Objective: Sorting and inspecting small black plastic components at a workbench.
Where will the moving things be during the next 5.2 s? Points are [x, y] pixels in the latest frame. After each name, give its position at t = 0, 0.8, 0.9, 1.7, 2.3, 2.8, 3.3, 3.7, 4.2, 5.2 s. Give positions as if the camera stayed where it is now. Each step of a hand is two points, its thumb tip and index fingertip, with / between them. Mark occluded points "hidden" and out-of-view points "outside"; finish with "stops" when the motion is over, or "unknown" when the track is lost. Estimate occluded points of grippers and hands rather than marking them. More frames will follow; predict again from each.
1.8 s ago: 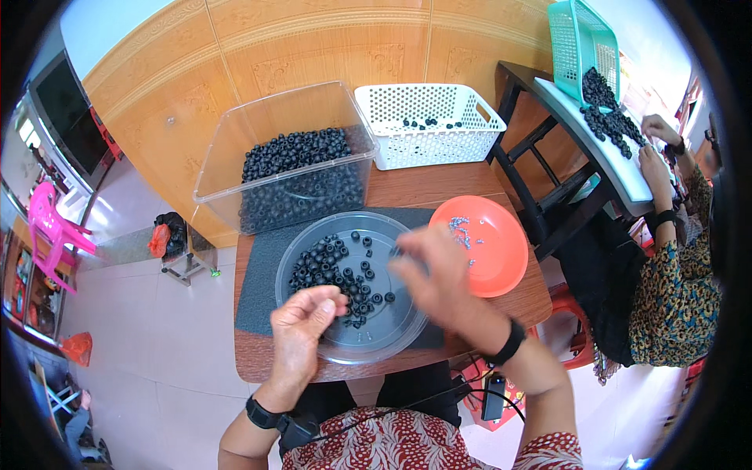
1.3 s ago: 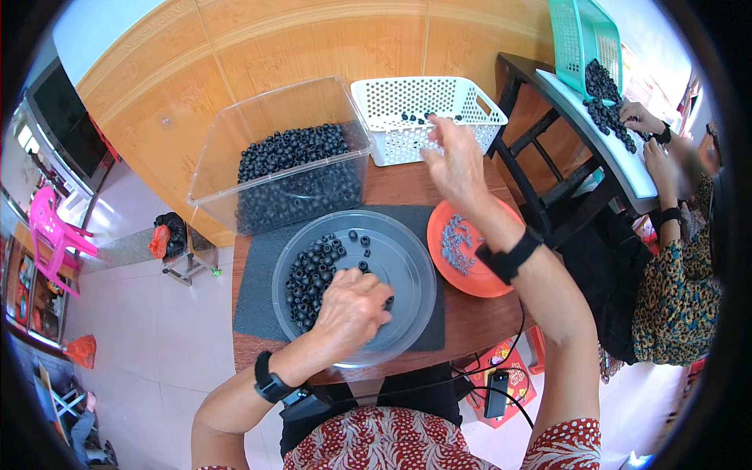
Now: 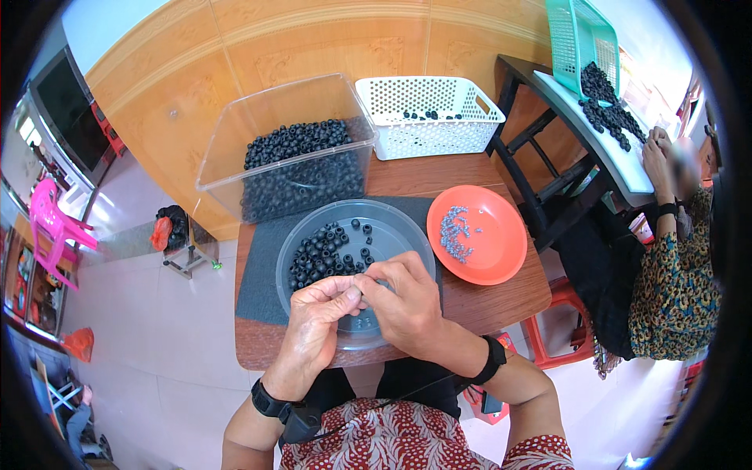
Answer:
small black plastic wheel: hidden [336, 305] [338, 306] [357, 305] [352, 303] [327, 292] [330, 293] [333, 298] [355, 303] [361, 307]
left hand: [356, 290]/[363, 282] [335, 306]/[336, 300] [336, 307]/[337, 300] [352, 307]/[360, 301] [349, 304]/[356, 296] [325, 294]/[329, 286] [325, 293]/[331, 287] [330, 298]/[335, 290] [351, 305]/[355, 296] [359, 310]/[360, 299]
right hand: [372, 299]/[362, 281] [380, 321]/[374, 313] [381, 320]/[375, 313] [366, 308]/[369, 301] [368, 320]/[358, 305] [398, 284]/[393, 274] [379, 298]/[375, 295] [379, 295]/[375, 290] [376, 299]/[370, 288] [375, 306]/[370, 296]

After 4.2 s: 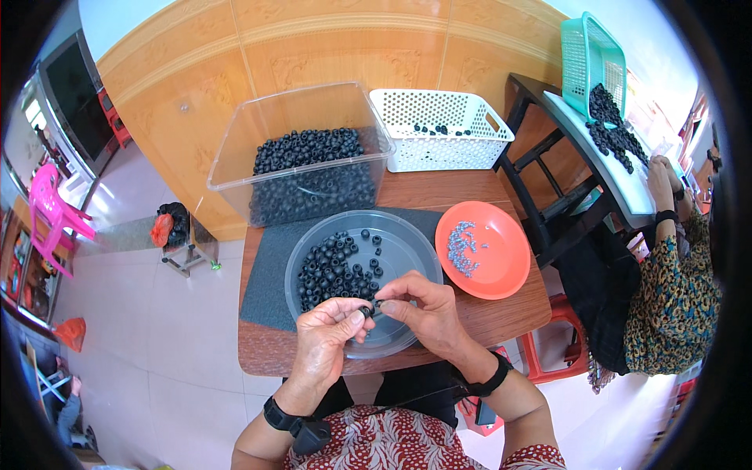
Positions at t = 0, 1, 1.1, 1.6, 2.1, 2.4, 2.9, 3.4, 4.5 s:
left hand: [362, 313]/[365, 304] [369, 318]/[370, 308] [370, 318]/[371, 308] [369, 319]/[370, 310] [369, 318]/[372, 310] [369, 317]/[373, 309] [369, 315]/[371, 307] [367, 315]/[371, 311] [371, 313]/[383, 316]
right hand: [387, 308]/[382, 296] [386, 315]/[382, 304] [386, 315]/[382, 304] [385, 313]/[382, 306] [384, 311]/[381, 304] [385, 310]/[381, 305] [379, 315]/[375, 306] [379, 318]/[375, 306] [380, 329]/[381, 302]

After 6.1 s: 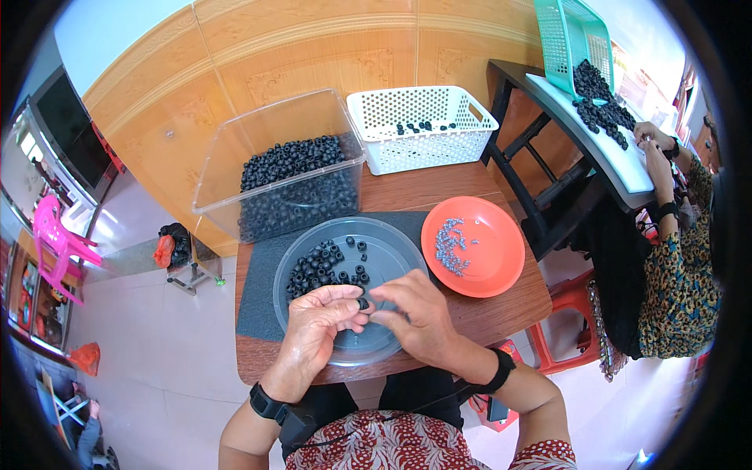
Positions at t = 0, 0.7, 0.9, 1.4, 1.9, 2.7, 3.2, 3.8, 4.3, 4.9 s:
small black plastic wheel: [362, 303] [351, 312] [350, 311] [351, 310] [323, 290] [327, 298] [336, 304] [355, 293] [349, 309] [354, 315]
left hand: [357, 302]/[360, 294] [350, 317]/[350, 304] [349, 319]/[348, 304] [353, 315]/[351, 306] [320, 289]/[327, 288] [319, 297]/[329, 295] [329, 305]/[338, 301] [352, 292]/[359, 290] [346, 309]/[351, 304] [351, 317]/[354, 306]
right hand: [380, 314]/[378, 295] [363, 320]/[363, 301] [361, 320]/[362, 303] [363, 315]/[366, 306] [375, 305]/[364, 296] [366, 337]/[356, 335] [376, 334]/[372, 330] [394, 311]/[390, 305] [385, 304]/[385, 296] [362, 314]/[363, 309]

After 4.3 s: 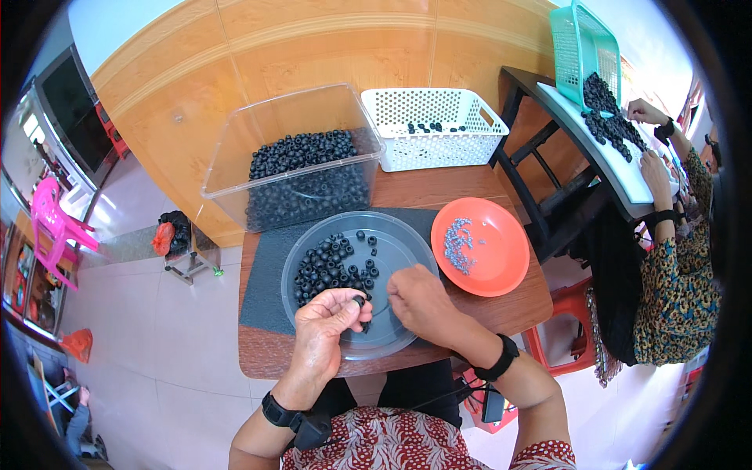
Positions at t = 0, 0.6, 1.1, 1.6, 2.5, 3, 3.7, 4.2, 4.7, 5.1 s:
small black plastic wheel: [358, 301] [363, 307] [352, 300] [322, 299] [357, 310] [367, 312] [369, 312] [364, 308] [373, 309] [373, 313]
left hand: [356, 300]/[360, 296] [360, 308]/[363, 298] [353, 301]/[359, 292] [314, 297]/[324, 292] [350, 311]/[359, 302] [359, 314]/[368, 305] [368, 316]/[369, 304] [359, 311]/[363, 302] [363, 307]/[371, 304] [368, 312]/[373, 315]
right hand: [392, 297]/[393, 290] [372, 306]/[373, 301] [358, 294]/[367, 291] [363, 325]/[372, 319] [376, 312]/[370, 298] [381, 316]/[378, 303] [380, 311]/[378, 305] [377, 313]/[371, 298] [379, 315]/[379, 294] [375, 320]/[377, 303]

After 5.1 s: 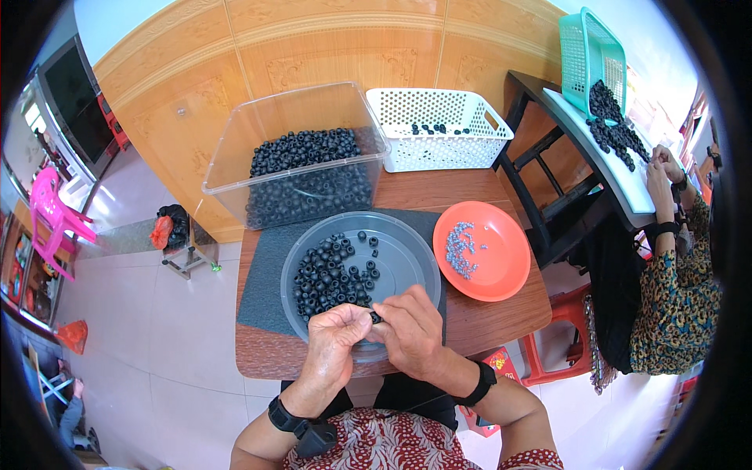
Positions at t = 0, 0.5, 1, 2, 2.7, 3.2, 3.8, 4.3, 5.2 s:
small metal pin: hidden hidden hidden hidden [396, 305] [383, 317] [380, 316] [401, 299] [411, 291]
left hand: [369, 315]/[375, 318] [366, 311]/[372, 310] [359, 241]/[368, 232] [389, 295]/[394, 285] [399, 312]/[396, 300] [383, 323]/[374, 316] [377, 315]/[377, 328] [364, 309]/[363, 308] [361, 260]/[366, 259]
right hand: [376, 324]/[379, 307] [385, 311]/[386, 296] [447, 128]/[451, 113] [482, 255]/[484, 249] [406, 307]/[400, 311] [389, 324]/[389, 318] [389, 324]/[390, 320] [408, 301]/[410, 298] [417, 295]/[421, 293]

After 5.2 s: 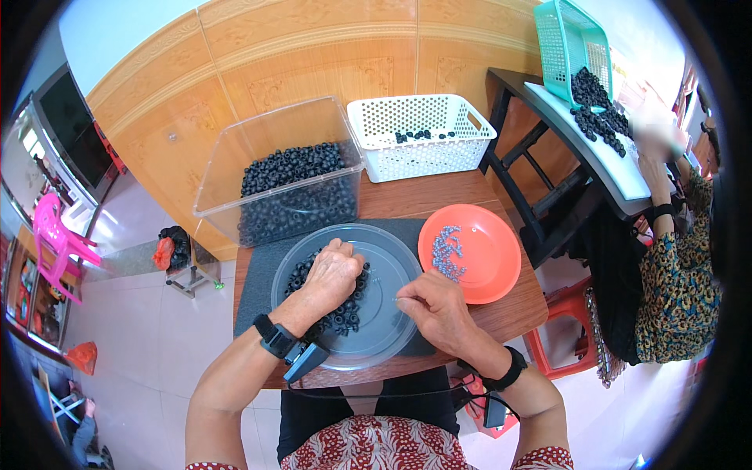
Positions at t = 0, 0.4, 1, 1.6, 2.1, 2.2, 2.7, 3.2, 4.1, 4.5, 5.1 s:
small black plastic wheel: hidden [346, 299] [344, 323] [348, 321] [349, 324] [352, 325] [362, 335] [349, 327] [347, 323] stops
small metal pin: [396, 298] [381, 308] [355, 323] hidden hidden hidden hidden hidden hidden hidden hidden
left hand: [349, 271]/[354, 269] [347, 302]/[347, 292] [338, 326]/[346, 315] [339, 321]/[351, 316] [340, 326]/[350, 319] [342, 327]/[352, 319] [361, 335]/[367, 321] [349, 328]/[351, 322] unknown
right hand: [402, 301]/[406, 300] [388, 313]/[391, 308] [364, 331]/[368, 328] [362, 331]/[365, 329] [360, 329]/[367, 325] [363, 329]/[371, 321] [371, 333]/[368, 325] [382, 270]/[376, 267] [388, 276]/[382, 273] [369, 257]/[362, 254] [363, 296]/[360, 289]

